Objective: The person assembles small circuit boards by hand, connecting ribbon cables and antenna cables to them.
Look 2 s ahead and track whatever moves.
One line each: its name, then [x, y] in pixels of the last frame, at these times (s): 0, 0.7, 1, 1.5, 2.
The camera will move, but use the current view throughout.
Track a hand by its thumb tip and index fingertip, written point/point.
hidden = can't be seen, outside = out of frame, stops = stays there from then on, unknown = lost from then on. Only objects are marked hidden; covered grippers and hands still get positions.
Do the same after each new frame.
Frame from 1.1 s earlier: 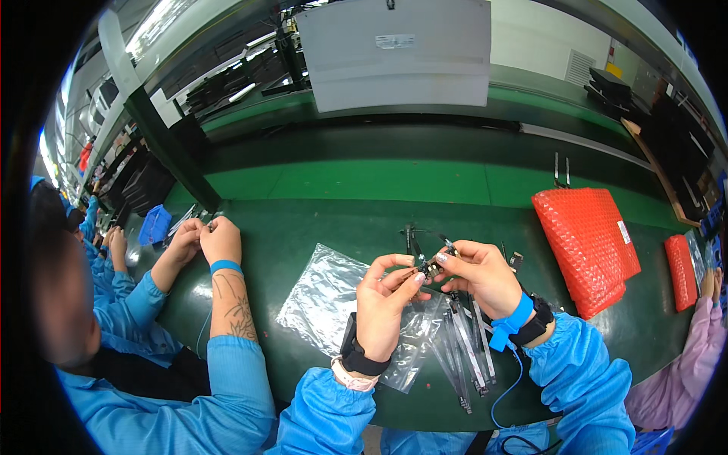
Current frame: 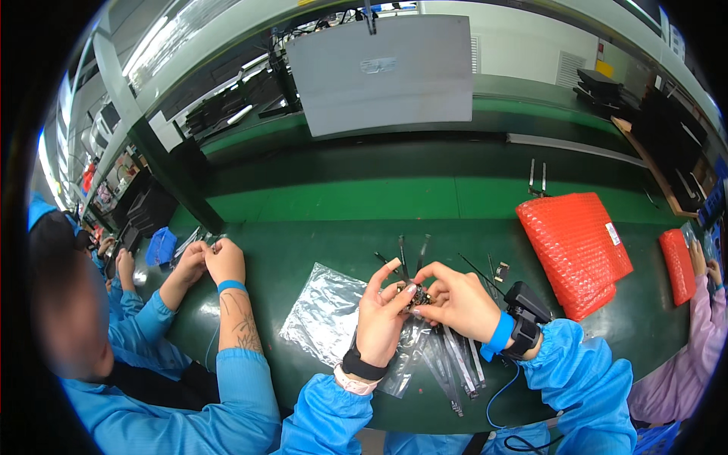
small circuit board with ribbon and antenna cables: [417, 297] [444, 151] [434, 191] [423, 187] [423, 187]
left hand: [411, 289]/[398, 261] [446, 136]/[430, 120] [433, 182]/[425, 161] [480, 359]/[480, 355] [296, 429]/[265, 411]
right hand: [420, 311]/[421, 284] [583, 298]/[576, 283] [562, 308]/[554, 296] [555, 344]/[545, 308] [460, 454]/[445, 444]

